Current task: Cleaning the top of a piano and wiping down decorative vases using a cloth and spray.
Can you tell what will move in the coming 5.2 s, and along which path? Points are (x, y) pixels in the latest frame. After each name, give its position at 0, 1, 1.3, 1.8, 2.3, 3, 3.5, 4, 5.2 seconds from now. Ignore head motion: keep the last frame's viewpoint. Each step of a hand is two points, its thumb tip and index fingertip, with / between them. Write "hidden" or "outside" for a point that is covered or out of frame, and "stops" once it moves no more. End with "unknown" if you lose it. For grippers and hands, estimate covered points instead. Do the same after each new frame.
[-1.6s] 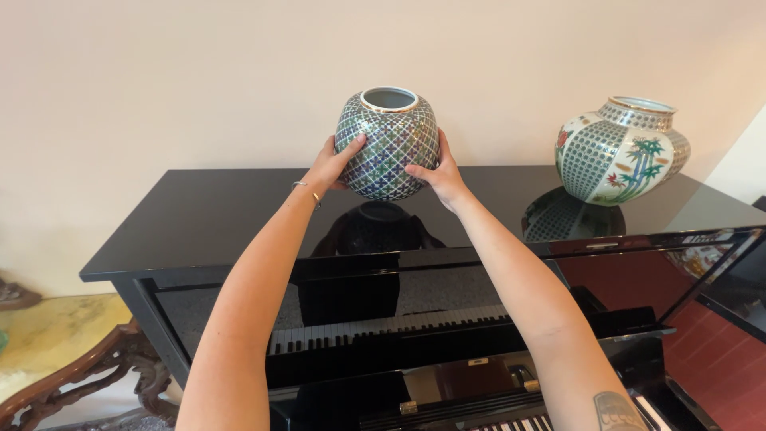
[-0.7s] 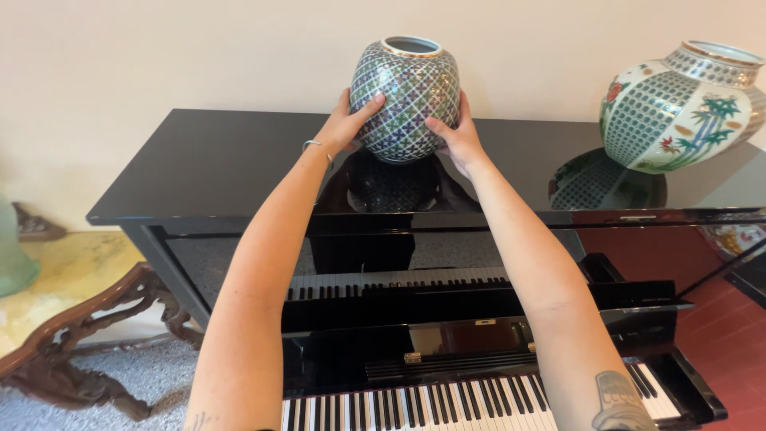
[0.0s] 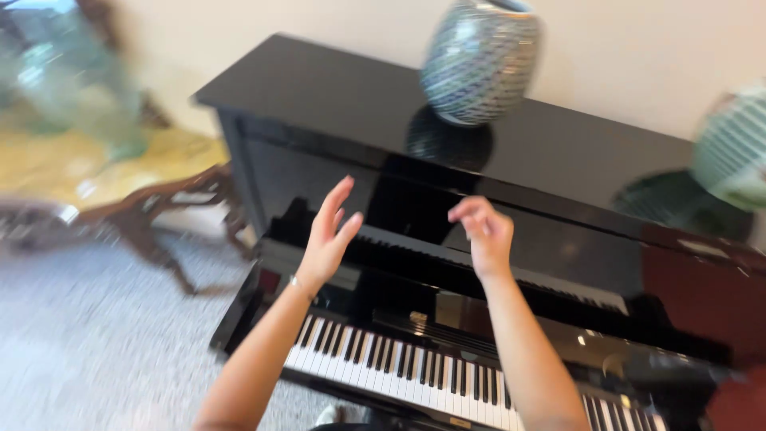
white cloth: hidden hidden hidden hidden hidden hidden hidden outside (551, 310)
right hand: (465, 219)/(471, 233) outside outside unknown

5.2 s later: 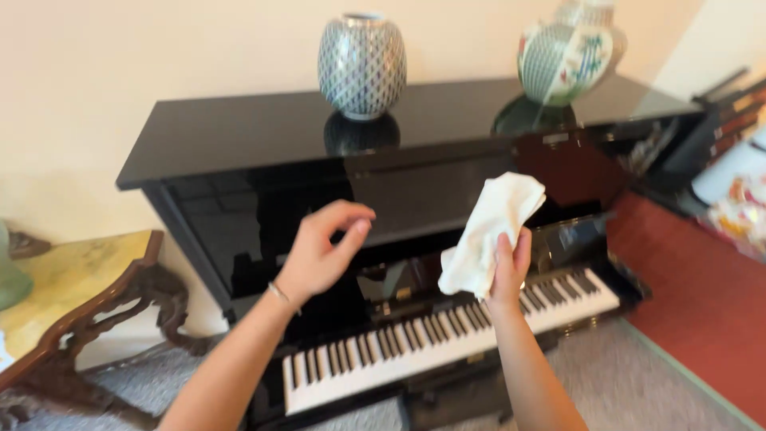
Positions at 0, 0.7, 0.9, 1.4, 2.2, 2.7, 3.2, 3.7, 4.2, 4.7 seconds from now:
round lattice-patterned vase: (361, 66) (361, 66) (360, 68) (369, 66) (371, 69) (376, 66) (373, 68) (377, 66) (377, 63) (369, 62)
white cloth: (491, 235) (402, 37) (395, 31) (409, 48) (413, 36) (410, 65) (396, 17) (405, 47) (411, 69) (385, 9)
left hand: (365, 226)/(370, 216) (379, 21)/(371, 17) (377, 12)/(374, 23) (386, 18)/(365, 35) (382, 21)/(373, 29) (390, 16)/(364, 37) (399, 15)/(381, 41) (389, 13)/(370, 35) (396, 15)/(367, 37) (401, 24)/(375, 29)
right hand: (502, 237)/(503, 228) (391, 56)/(403, 29) (384, 50)/(395, 23) (409, 32)/(404, 26) (413, 33)/(404, 29) (408, 37)/(396, 42) (400, 17)/(390, 4) (405, 28)/(392, 35) (399, 37)/(387, 47) (389, 9)/(377, 12)

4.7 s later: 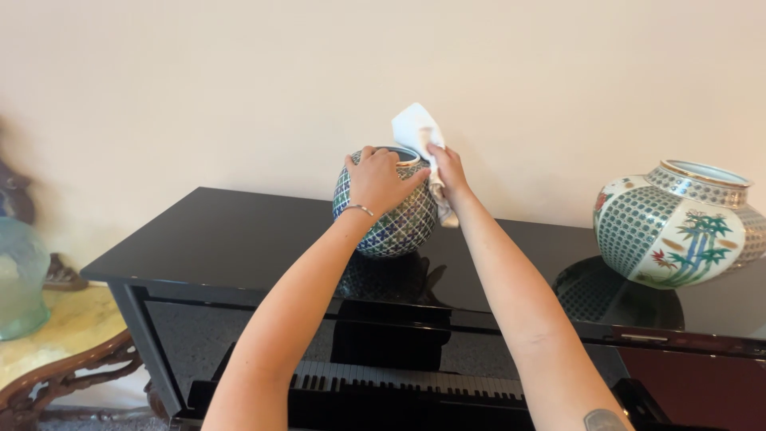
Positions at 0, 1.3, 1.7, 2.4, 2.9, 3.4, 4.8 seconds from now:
round lattice-patterned vase: (385, 204) (389, 208) (389, 209) (382, 206) (376, 216) stops
white cloth: (426, 150) (444, 227) (407, 144) (438, 231) (466, 194) (574, 356) (739, 419)
left hand: (425, 173)/(398, 173) (401, 170)/(375, 175) (394, 176)/(378, 162) (387, 216)/(372, 162) (425, 238)/(401, 167) (578, 322)/(566, 284) (605, 315)/(594, 313)
right hand: (433, 149)/(422, 149) (441, 175)/(428, 173) (421, 144)/(412, 137) (427, 185)/(408, 198) (499, 172)/(474, 155) (621, 301)/(598, 292) outside

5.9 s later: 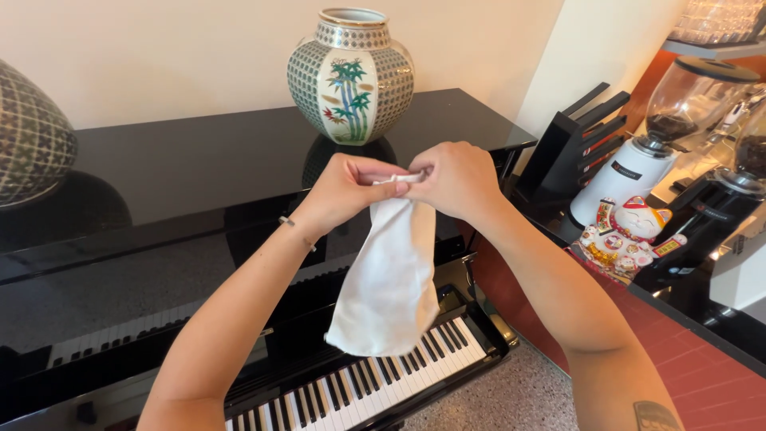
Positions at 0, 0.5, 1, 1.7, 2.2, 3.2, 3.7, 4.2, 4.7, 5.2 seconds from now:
white cloth: (389, 269) (373, 270) (422, 229) (328, 209) (387, 255) (468, 109) (399, 80) (391, 53) (368, 68) (320, 78)
left hand: (402, 188)/(406, 177) (354, 177)/(362, 174) (422, 148)/(405, 149) (233, 84)/(231, 88) (408, 170)/(406, 179) (370, 61)/(347, 35) (361, 31)/(344, 24) (330, 3)/(329, 17) (381, 59)/(350, 31) (312, 62)/(280, 66)
right hand: (397, 191)/(418, 179) (449, 214)/(444, 192) (410, 159)/(427, 111) (473, 220)/(469, 218) (412, 180)/(398, 187) (471, 107)/(470, 89) (370, 84)/(380, 49) (389, 33)/(377, 36) (382, 39)/(370, 37) outside/(368, 27)

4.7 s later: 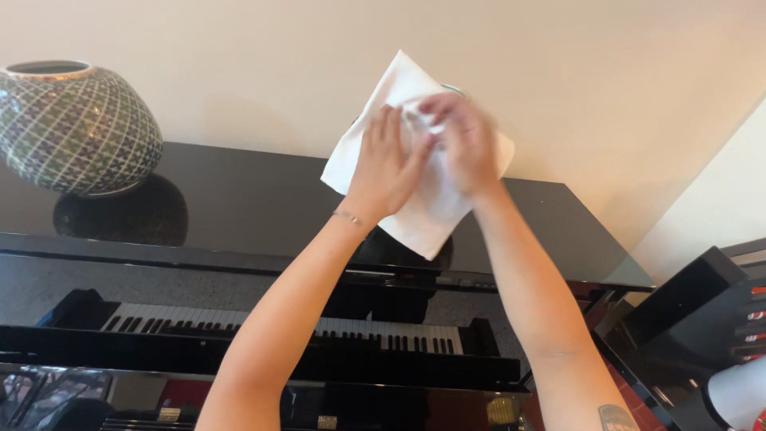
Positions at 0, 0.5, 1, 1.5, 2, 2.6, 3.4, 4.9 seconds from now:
white cloth: (416, 156) (384, 150) (397, 123) (446, 182) (512, 186) (659, 206) (529, 291) hidden
left hand: (429, 150)/(405, 114) (374, 135)/(351, 131) (395, 109)/(386, 115) (451, 164)/(444, 143) (492, 177)/(510, 163) (459, 142)/(492, 139) (466, 284)/(460, 215) unknown
right hand: (442, 127)/(428, 124) (460, 84)/(446, 110) (428, 117)/(443, 117) (483, 101)/(472, 93) (643, 232)/(663, 195) (721, 183)/(687, 162) (584, 240)/(561, 244) unknown

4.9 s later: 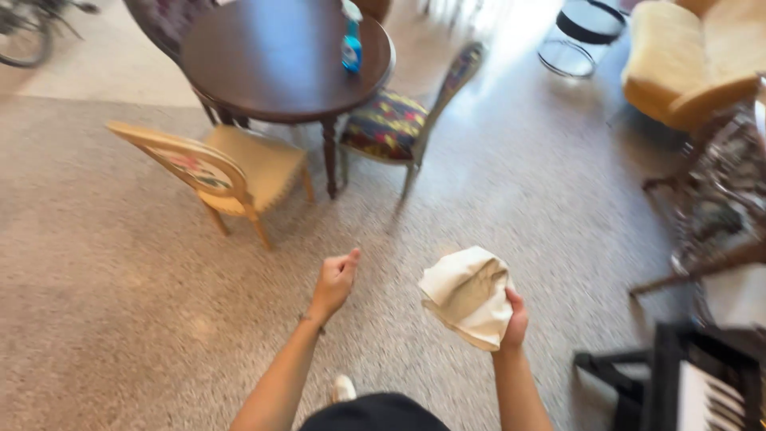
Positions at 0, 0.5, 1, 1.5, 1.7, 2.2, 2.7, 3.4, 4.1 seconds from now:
white cloth: (469, 296) (471, 178) (458, 84) (454, 53) (468, 60) (530, 135) (567, 271) outside outside
blue spray bottle: (351, 46) (351, 46) (351, 46) (355, 39) (381, 37) (455, 100) (508, 199) (627, 342) hidden
left hand: (357, 252)/(349, 278) (358, 139)/(357, 143) (373, 52)/(350, 44) (364, 15)/(354, 3) (394, 3)/outside (477, 71)/(476, 80) (541, 184)/(536, 191) (687, 364)/(684, 373) unknown
right hand: (510, 287)/(488, 269) (493, 173)/(482, 164) (479, 80)/(470, 76) (473, 51)/(471, 50) (485, 56)/(485, 57) (544, 140)/(550, 138) (576, 289)/(587, 283) outside outside

